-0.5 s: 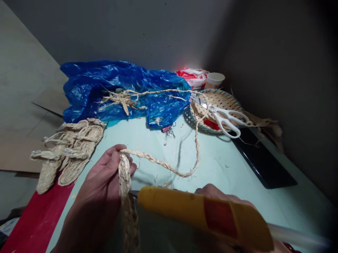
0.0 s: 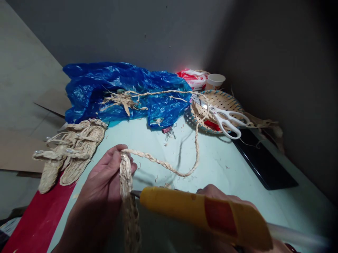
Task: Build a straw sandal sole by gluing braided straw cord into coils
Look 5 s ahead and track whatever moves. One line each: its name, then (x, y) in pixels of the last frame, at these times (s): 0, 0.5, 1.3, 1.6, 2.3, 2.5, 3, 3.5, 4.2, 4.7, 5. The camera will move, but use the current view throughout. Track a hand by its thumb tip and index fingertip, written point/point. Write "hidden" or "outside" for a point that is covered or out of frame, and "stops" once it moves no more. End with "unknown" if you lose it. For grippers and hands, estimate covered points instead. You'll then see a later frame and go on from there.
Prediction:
coiled straw sandal sole: (129, 204) (126, 199) (114, 217) (128, 221) (137, 200) (137, 201) (138, 202) (138, 198) (158, 200) (164, 202) (165, 203)
braided straw cord: (194, 167) (189, 160) (185, 175) (177, 183) (198, 159) (196, 162) (195, 164) (190, 164) (198, 154) (208, 150) (210, 149)
left hand: (122, 150)/(125, 148) (119, 149)/(120, 146) (102, 159)/(104, 152) (121, 165)/(121, 155) (135, 161)/(134, 160) (137, 160)/(134, 161) (135, 161)/(137, 162) (136, 157)/(132, 157) (155, 172)/(151, 170) (154, 171)/(148, 172) (154, 171)/(148, 173)

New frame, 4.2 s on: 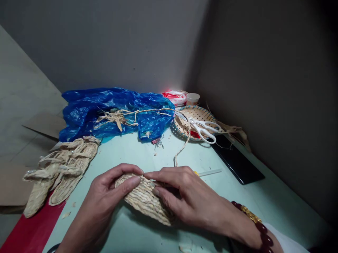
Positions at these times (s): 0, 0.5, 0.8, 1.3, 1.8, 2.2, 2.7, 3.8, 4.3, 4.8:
coiled straw sandal sole: (145, 199) (150, 199) (151, 200) (149, 198) (144, 189) (146, 175) (150, 169) (147, 173) (142, 177) (143, 177)
braided straw cord: (176, 156) (183, 152) (184, 151) (184, 152) (184, 152) (190, 145) (188, 144) (183, 146) (177, 149) (177, 151)
left hand: (142, 174)/(140, 175) (141, 173)/(137, 178) (142, 174)/(138, 178) (145, 172)/(140, 177) (139, 164)/(138, 168) (110, 154)/(121, 146) (153, 174)/(151, 161) (149, 172)/(147, 160) (150, 178)/(147, 179) (152, 178)/(150, 178)
right hand: (156, 189)/(138, 183) (162, 186)/(150, 184) (165, 184)/(149, 187) (164, 186)/(159, 202) (151, 212)/(151, 186) (157, 190)/(150, 170) (161, 180)/(153, 159) (154, 186)/(150, 164) (155, 194)/(151, 168) (153, 193)/(147, 173)

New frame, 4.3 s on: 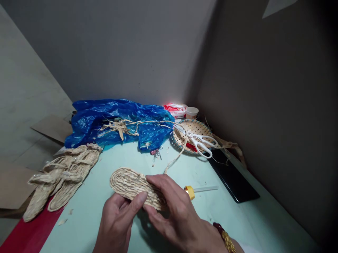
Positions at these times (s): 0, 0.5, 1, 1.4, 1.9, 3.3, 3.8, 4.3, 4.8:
left hand: (145, 190)/(143, 191) (147, 190)/(145, 190) (146, 191)/(145, 186) (140, 187)/(142, 185) (143, 189)/(143, 177) (146, 195)/(133, 180) unknown
right hand: (148, 207)/(147, 181) (147, 205)/(143, 185) (148, 207)/(141, 188) (147, 202)/(145, 181) (147, 209)/(144, 184) (143, 216)/(144, 177) (144, 214)/(143, 181) (145, 214)/(144, 184) (145, 207)/(145, 178)

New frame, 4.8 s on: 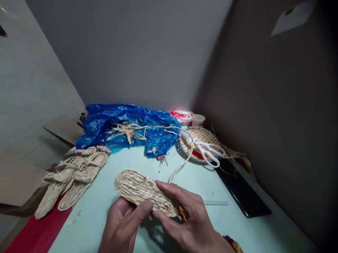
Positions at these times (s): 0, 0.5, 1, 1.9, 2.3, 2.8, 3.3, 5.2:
coiled straw sandal sole: (146, 193) (148, 196) (143, 204) (156, 230) (157, 226) (160, 228) (165, 236) (138, 193)
braided straw cord: (177, 171) (181, 170) (178, 173) (196, 168) (174, 182) (172, 173) (173, 178) (149, 146)
left hand: (153, 195)/(147, 188) (118, 179)/(122, 161) (136, 187)/(139, 184) (148, 199)/(147, 203) (155, 193)/(149, 174) (154, 198)/(151, 190) (163, 217)/(162, 208) (138, 176)/(139, 173)
right hand: (156, 213)/(157, 184) (162, 213)/(160, 187) (159, 229)/(158, 190) (176, 202)/(169, 201) (170, 196)/(167, 189) (169, 202)/(162, 192) (168, 201)/(165, 174) (197, 198)/(206, 214)

